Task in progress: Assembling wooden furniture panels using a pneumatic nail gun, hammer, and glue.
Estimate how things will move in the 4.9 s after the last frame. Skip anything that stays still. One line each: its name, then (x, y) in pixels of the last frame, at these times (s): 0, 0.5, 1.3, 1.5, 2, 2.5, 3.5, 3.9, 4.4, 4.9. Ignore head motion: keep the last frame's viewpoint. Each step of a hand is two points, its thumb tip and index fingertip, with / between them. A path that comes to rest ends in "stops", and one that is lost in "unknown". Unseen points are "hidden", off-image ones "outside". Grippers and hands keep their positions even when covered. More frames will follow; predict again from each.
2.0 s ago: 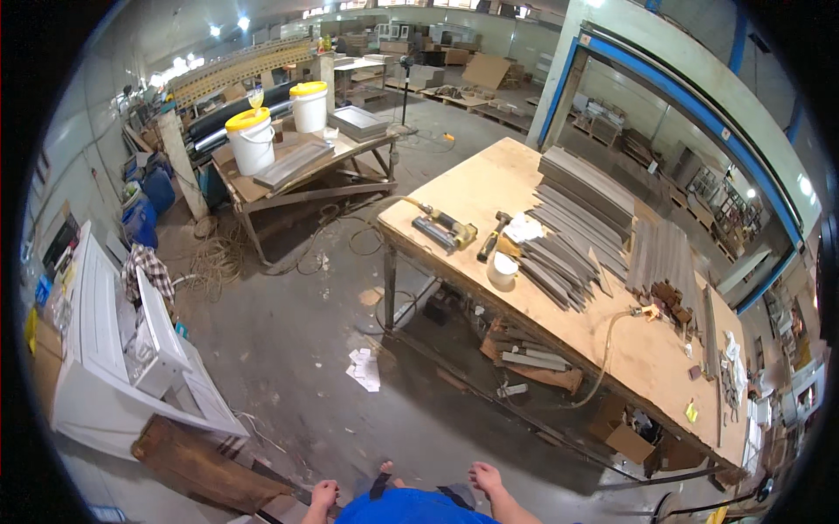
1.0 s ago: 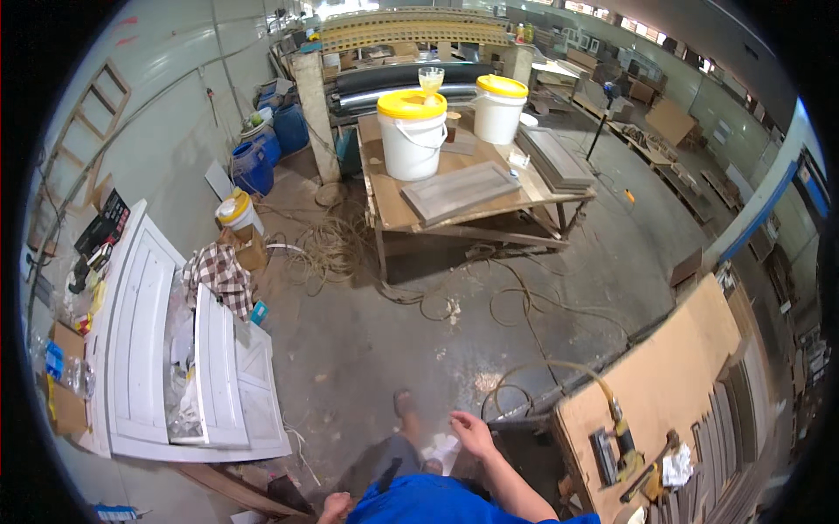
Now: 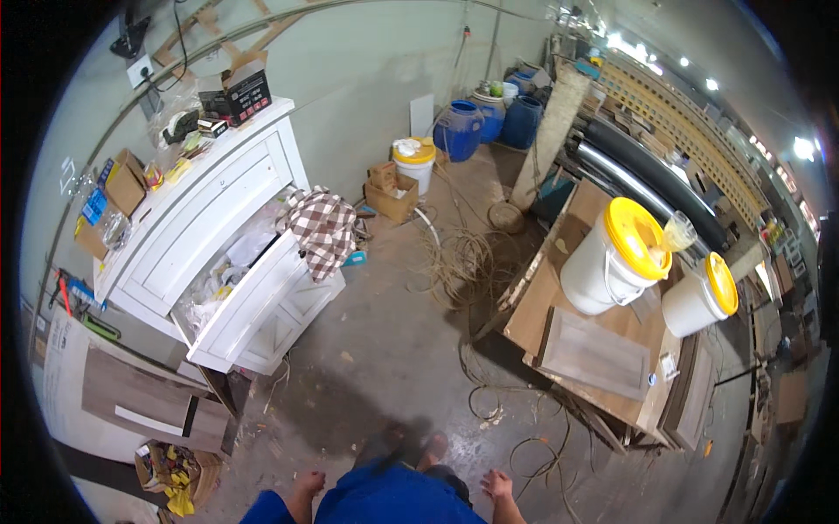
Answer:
left hand: (324, 474)/(325, 480) (339, 477)/(341, 478) (339, 463)/(340, 464) (341, 435)/(345, 440) (379, 303)/(380, 305) (391, 210)/(393, 215) (426, 144)/(425, 148) (467, 130)/(467, 133) (498, 106)/(497, 109) (528, 110)/(527, 114)
right hand: (489, 469)/(486, 470) (468, 437)/(467, 435) (472, 452)/(471, 451) (468, 430)/(467, 429) (458, 386)/(456, 389) (459, 230)/(459, 235) (495, 138)/(493, 142) (514, 120)/(513, 123) (548, 129)/(548, 132) (570, 126)/(569, 129)

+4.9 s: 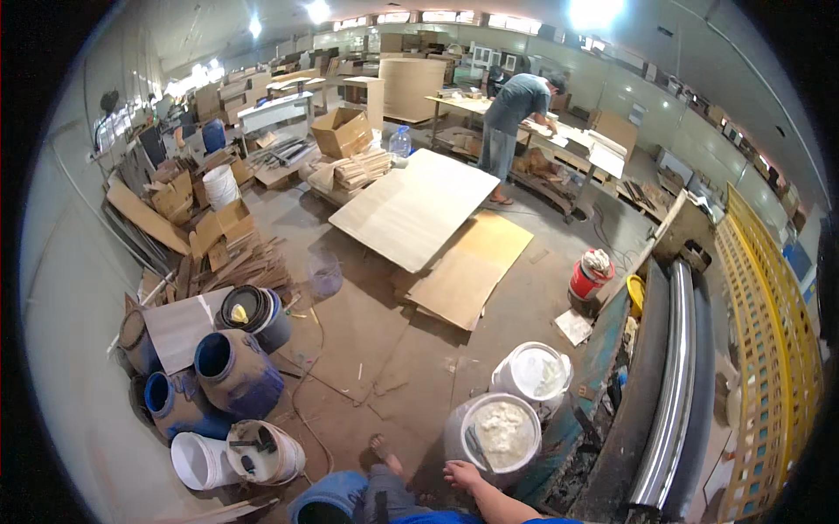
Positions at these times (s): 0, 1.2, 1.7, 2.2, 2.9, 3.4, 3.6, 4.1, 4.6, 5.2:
large grey board with white streak: (184, 327) (184, 327) (192, 335) (163, 258) (325, 222) (427, 256) (467, 245) (536, 218) (581, 204) (607, 200)
left hand: outside (187, 373)/(184, 377) (162, 367)/(157, 377) (139, 277)/(135, 277) (276, 211)/(280, 205) (361, 204)/(361, 215) (387, 203)/(389, 215) (505, 216)/(504, 206) (561, 204)/(560, 206) (585, 192)/(583, 201)
right hand: (448, 465)/(445, 463) (368, 309)/(371, 312) (375, 343)/(387, 352) (324, 340)/(328, 345) (374, 323)/(372, 328) (472, 303)/(463, 303) (506, 275)/(498, 278) (554, 233)/(546, 239) (603, 214)/(597, 221) (620, 209)/(617, 214)

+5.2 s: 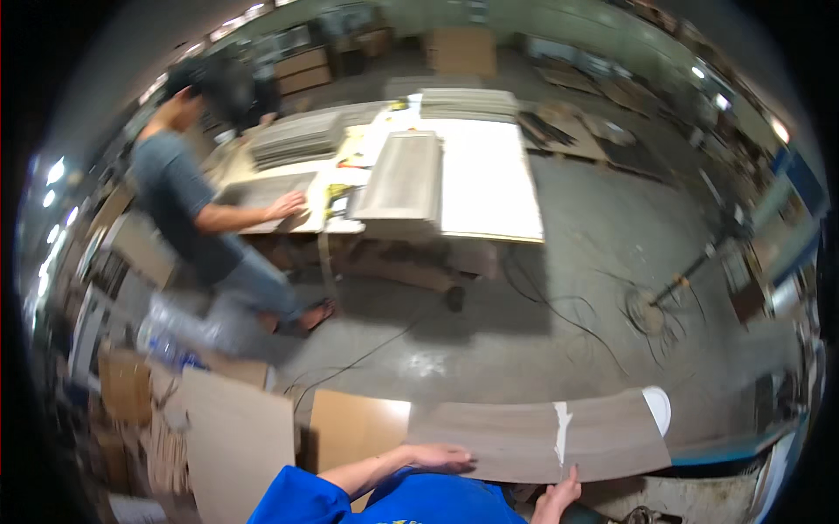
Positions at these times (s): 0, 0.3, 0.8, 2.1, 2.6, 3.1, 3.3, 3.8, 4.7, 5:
large grey board with white streak: (537, 439) (612, 365) (736, 328) (801, 372) (802, 387) hidden hidden hidden hidden hidden
left hand: (467, 455)/(471, 461) (480, 371)/(472, 367) (556, 309)/(549, 312) (753, 315)/(749, 318) (798, 349)/(796, 352) (806, 362)/(804, 365) (805, 373)/(803, 375) stops
right hand: (577, 462)/(569, 461) (616, 396)/(608, 399) (738, 358)/(732, 361) (806, 388)/(801, 394) (799, 413)/(796, 416) unknown

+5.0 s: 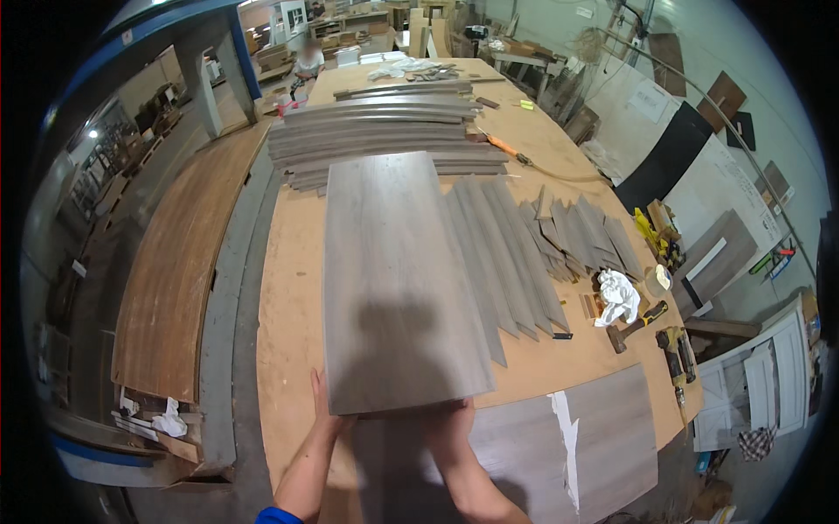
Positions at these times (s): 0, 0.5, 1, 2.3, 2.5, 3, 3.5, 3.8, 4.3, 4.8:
large grey board with white streak: (531, 458) (531, 458) (520, 462) (518, 452) stops
stack of grey panels: (397, 284) (395, 248) (393, 255) stops
grey wood-grain panel: (397, 278) (396, 240) (395, 246) (395, 246) (395, 246) (395, 246) (395, 246) (388, 242) (482, 440) (543, 481)
left hand: (362, 389)/(350, 359) (359, 351)/(338, 328) (351, 355)/(329, 334) (370, 492)/(351, 477) (382, 498)/(362, 482) (484, 495)/(462, 469) (351, 451)/(315, 433) (416, 334)/(399, 297) (389, 515)/(411, 509) (400, 488)/(392, 468)
right hand: (463, 378)/(448, 363) (455, 342)/(441, 329) (513, 474)/(515, 459) (624, 427)/(635, 411) (628, 417)/(639, 401) (543, 471)/(550, 443) (617, 432)/(635, 408) (555, 481)/(572, 455) (577, 450)/(542, 442) (565, 501)/(552, 503)

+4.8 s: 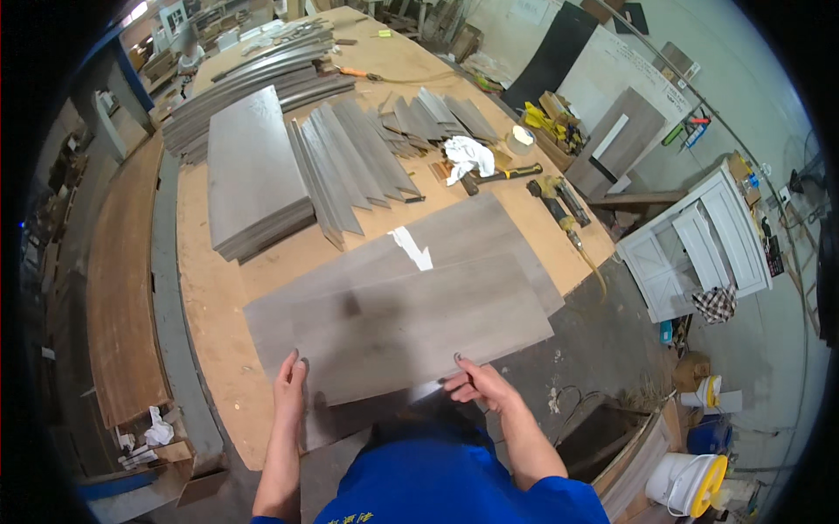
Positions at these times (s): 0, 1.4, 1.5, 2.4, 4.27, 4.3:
grey wood-grain panel: (419, 327) (431, 314) stops
pair of long mitred wood strips: hidden (312, 178) (311, 177) (351, 353) (311, 363) (311, 364)
left hand: (301, 366)/(297, 354) (353, 358)/(338, 356) (354, 360)/(340, 357) (361, 411)/(336, 390) (393, 426)/(369, 420) (393, 424)/(368, 419)
right hand: (468, 356)/(459, 362) (331, 252)/(329, 221) (332, 240)/(331, 213) (383, 370)/(375, 361) (424, 139)/(423, 128) (426, 138)/(425, 129)

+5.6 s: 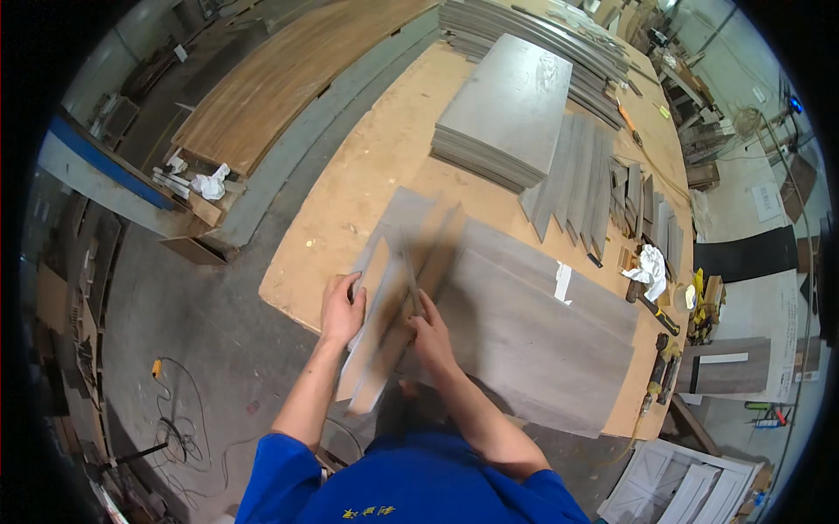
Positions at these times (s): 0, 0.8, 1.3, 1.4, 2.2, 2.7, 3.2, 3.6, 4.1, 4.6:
pair of long mitred wood strips: (406, 308) (406, 308) (401, 306) (406, 292) (406, 292) (406, 292) (406, 292) (406, 292) (417, 311) (405, 367)
pair of short mitred wood strips: (383, 282) (357, 258) (369, 260) (379, 260) stops
plastic bag of pale yellow glue: (690, 297) (690, 297) (690, 297) (690, 297) (688, 298) (687, 295) (624, 300) (495, 329) (470, 328) (428, 355)
left hand: (362, 293)/(355, 275) (372, 291)/(369, 267) (388, 295)/(377, 263) (391, 297)/(376, 266) (393, 306)/(381, 285) (417, 324)/(404, 307) (580, 351)/(584, 295) (505, 350)/(490, 326) (375, 356)/(374, 335) (349, 400)/(350, 391)
right hand: (412, 321)/(417, 295) (426, 366)/(423, 351) (486, 383)/(487, 367) (494, 384)/(496, 368) (687, 314)/(690, 308) (692, 298)/(692, 298) (643, 314)/(640, 310) (503, 360)/(510, 325) (463, 334)/(464, 321) (425, 368)/(417, 357)

